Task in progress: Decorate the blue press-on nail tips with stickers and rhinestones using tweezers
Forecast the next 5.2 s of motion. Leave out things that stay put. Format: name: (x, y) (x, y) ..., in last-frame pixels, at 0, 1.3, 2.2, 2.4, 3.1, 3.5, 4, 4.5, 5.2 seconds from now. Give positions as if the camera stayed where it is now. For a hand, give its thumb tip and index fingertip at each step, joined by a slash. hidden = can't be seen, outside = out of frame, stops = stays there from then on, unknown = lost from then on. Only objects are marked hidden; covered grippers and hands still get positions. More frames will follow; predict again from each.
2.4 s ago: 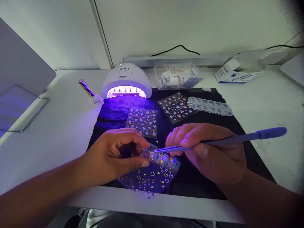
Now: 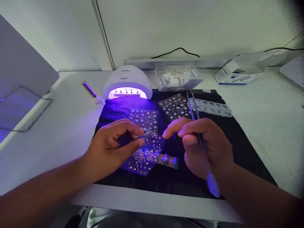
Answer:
purple tweezers: (201, 141) (194, 134) (183, 140) (197, 129) (199, 139) (198, 139) (200, 138) (201, 137) (227, 146)
clear sticker sheet with yellow and white hearts: (143, 153) (128, 124) (136, 121) stops
strip holding five blue nail tips: (156, 158) (156, 158) (156, 158) (156, 158) (156, 158) (156, 158) (156, 158) (156, 158) (148, 154)
tiny outline sticker: hidden (161, 137) (153, 146) (147, 140) (135, 138) (136, 137) (139, 136) (143, 136) (159, 150)
left hand: (144, 139)/(144, 137) (128, 113)/(125, 108) (151, 147)/(153, 149) (143, 141)/(145, 143) (131, 137)/(134, 135) (132, 139)/(135, 135) (135, 135)/(138, 133) (139, 150)/(144, 139) (134, 158)/(141, 148)
right hand: (181, 135)/(177, 140) (166, 138)/(187, 136) (162, 145)/(178, 146) (202, 124)/(170, 124) (198, 136)/(183, 134) (193, 138)/(184, 135) (190, 134)/(186, 135) (192, 129)/(196, 129) (228, 139)/(224, 136)

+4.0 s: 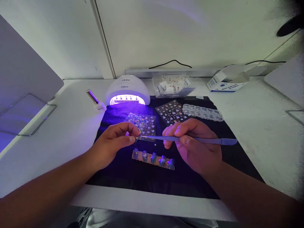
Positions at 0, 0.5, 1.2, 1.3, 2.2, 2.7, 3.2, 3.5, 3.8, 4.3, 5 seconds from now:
purple tweezers: (188, 139) (189, 138) (209, 145) (201, 145) (189, 147) stops
strip holding five blue nail tips: (153, 159) (153, 159) (147, 156) stops
tiny outline sticker: (138, 138) (141, 138) (155, 151) (158, 154) (149, 154) (149, 154) hidden hidden hidden hidden hidden
left hand: (135, 138)/(138, 137) (138, 152)/(143, 142) (133, 160)/(140, 151) (133, 160)/(140, 151) (147, 161)/(147, 152) (148, 161)/(145, 154) (148, 161)/(147, 149) (147, 161)/(148, 155) (148, 159)/(147, 156) (148, 160)/(148, 157) (148, 159)/(148, 159)
right hand: (180, 136)/(178, 136) (182, 132)/(186, 131) (209, 139)/(207, 137) (194, 142)/(192, 140) (178, 143)/(177, 144) (176, 143)/(175, 144) (175, 142)/(175, 144) (175, 142)/(174, 144) (175, 143)/(174, 144) (175, 145)/(174, 144) (176, 146)/(173, 144)

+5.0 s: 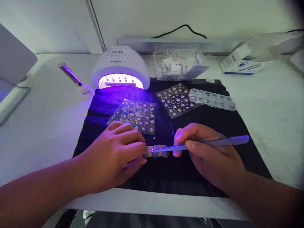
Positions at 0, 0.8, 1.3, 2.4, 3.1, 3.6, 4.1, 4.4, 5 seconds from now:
purple tweezers: (199, 146) (210, 142) (218, 145) (221, 146) (220, 147) (220, 147) (224, 125) (230, 117) (228, 115)
left hand: (145, 158)/(144, 157) (144, 156)/(151, 156) (146, 157)/(153, 157) (144, 156)/(154, 154) (143, 156)/(148, 150) (124, 135)/(127, 121) (102, 111)/(112, 106) (120, 119)/(120, 103) (126, 135)/(122, 101)
right hand: (181, 142)/(178, 141) (194, 137)/(189, 136) (207, 140)/(197, 138) (216, 140)/(202, 137) (214, 140)/(200, 139) (217, 141)/(202, 139) (216, 119)/(206, 116) (211, 109)/(203, 105) (207, 107)/(200, 103)

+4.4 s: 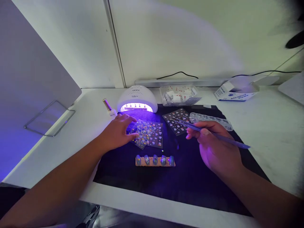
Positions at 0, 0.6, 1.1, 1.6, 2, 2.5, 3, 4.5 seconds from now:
purple tweezers: (214, 134) (212, 132) (214, 132) (217, 133) (217, 133) (217, 134) (209, 132) (172, 135)
clear sticker sheet with yellow and white hearts: (140, 132) (140, 133) (139, 132) (140, 132) (140, 132) (140, 133) (140, 134) (148, 131)
left hand: (137, 134)/(137, 122) (141, 147)/(138, 120) stops
right hand: (200, 128)/(197, 126) (198, 127)/(194, 124) (201, 127)/(198, 123) (204, 127)/(202, 123) (204, 127)/(201, 124) (203, 128)/(199, 124) (200, 126)/(196, 124) (166, 132)/(163, 131)

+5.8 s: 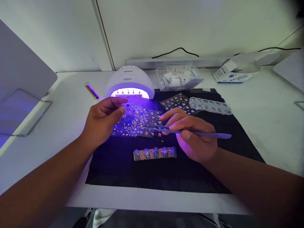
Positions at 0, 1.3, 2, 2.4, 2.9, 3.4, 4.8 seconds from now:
purple tweezers: (185, 131) (188, 131) (189, 135) (190, 138) (187, 134) (189, 133) (187, 131)
clear sticker sheet with yellow and white hearts: (130, 121) (134, 134) (134, 138) stops
left hand: (126, 109)/(127, 101) (135, 122)/(139, 119) (137, 127)/(142, 125) (137, 128)/(143, 125) (135, 127)/(145, 121) (135, 126)/(144, 119) (139, 130)/(142, 128)
right hand: (181, 132)/(170, 130) (183, 133)/(175, 129) (177, 137)/(170, 136) (176, 141)/(170, 141) (178, 139)/(170, 135) (179, 136)/(172, 134) (179, 135)/(169, 133)

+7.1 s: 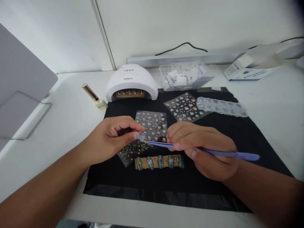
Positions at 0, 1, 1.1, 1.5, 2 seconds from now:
purple tweezers: (200, 149) (200, 149) (200, 149) (205, 132) (172, 129)
clear sticker sheet with yellow and white hearts: (133, 148) (132, 147) (132, 148) (136, 146) (140, 144)
left hand: (139, 133)/(145, 131) (141, 142)/(142, 143) (140, 140)/(141, 143) (138, 133)/(137, 136) (142, 131)/(139, 135)
right hand: (186, 150)/(173, 152) (187, 149)/(175, 148) (187, 150)/(175, 149) (201, 136)/(180, 127) (153, 139)/(167, 135)

